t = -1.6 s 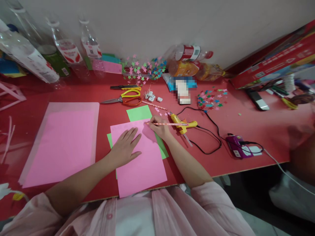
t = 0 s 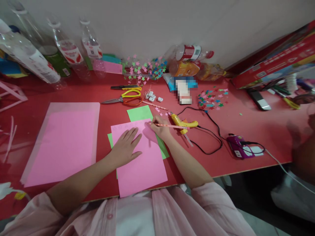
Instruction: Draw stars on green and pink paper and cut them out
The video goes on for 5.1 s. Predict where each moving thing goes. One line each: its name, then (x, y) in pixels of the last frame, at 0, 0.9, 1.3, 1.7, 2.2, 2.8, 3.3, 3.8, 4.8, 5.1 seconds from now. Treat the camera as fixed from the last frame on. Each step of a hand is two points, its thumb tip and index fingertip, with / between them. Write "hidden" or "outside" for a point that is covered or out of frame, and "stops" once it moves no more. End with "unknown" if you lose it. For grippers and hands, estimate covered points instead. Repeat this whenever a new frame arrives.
pink patterned pencil: (170, 126) (166, 129) (167, 128) (168, 128) (167, 130) (168, 128) (152, 142) (151, 139) (149, 133) (149, 132)
pink paper sheet with pencil marks: (139, 157) (139, 157) (139, 157) (139, 157) (139, 157) (139, 157) (140, 156) (152, 151) (148, 149) (148, 149)
right hand: (150, 122)/(154, 124) (148, 123)/(151, 125) (150, 123)/(153, 125) (152, 123)/(154, 124) (150, 124)/(152, 126) (151, 122)/(153, 124) (144, 131)/(139, 128) unknown

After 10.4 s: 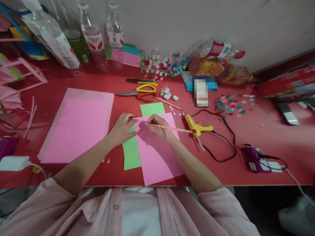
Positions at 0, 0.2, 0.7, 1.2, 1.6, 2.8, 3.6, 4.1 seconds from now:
pink patterned pencil: (168, 127) (170, 128) (167, 129) (167, 130) (168, 131) (168, 132) (164, 134) (167, 134)

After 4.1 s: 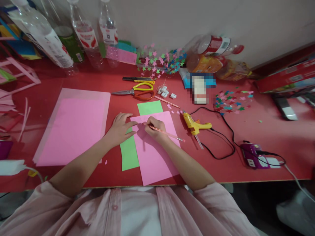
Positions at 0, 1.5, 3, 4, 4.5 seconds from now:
pink patterned pencil: (165, 133) (170, 122) (169, 127) stops
left hand: (135, 131)/(136, 124) (135, 130)/(137, 122) (140, 142)/(143, 133) stops
right hand: (146, 126)/(148, 127) (149, 117)/(150, 121) (146, 125)/(150, 127) (150, 124)/(152, 126) (150, 125)/(152, 126)

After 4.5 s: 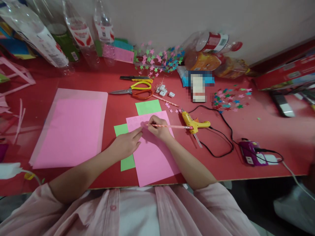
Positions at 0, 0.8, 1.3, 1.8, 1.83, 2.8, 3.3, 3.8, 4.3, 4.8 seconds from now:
pink patterned pencil: (169, 126) (165, 129) (167, 129) (169, 129) (168, 129) (166, 132) (169, 118) (169, 125) stops
right hand: (148, 124)/(151, 126) (145, 124)/(146, 126) (145, 123)/(149, 126) (146, 123)/(150, 126) (146, 123)/(150, 126) (144, 126)/(147, 128) (150, 117)/(153, 118) (146, 122)/(149, 124) (147, 123)/(149, 125) (146, 121)/(150, 123)

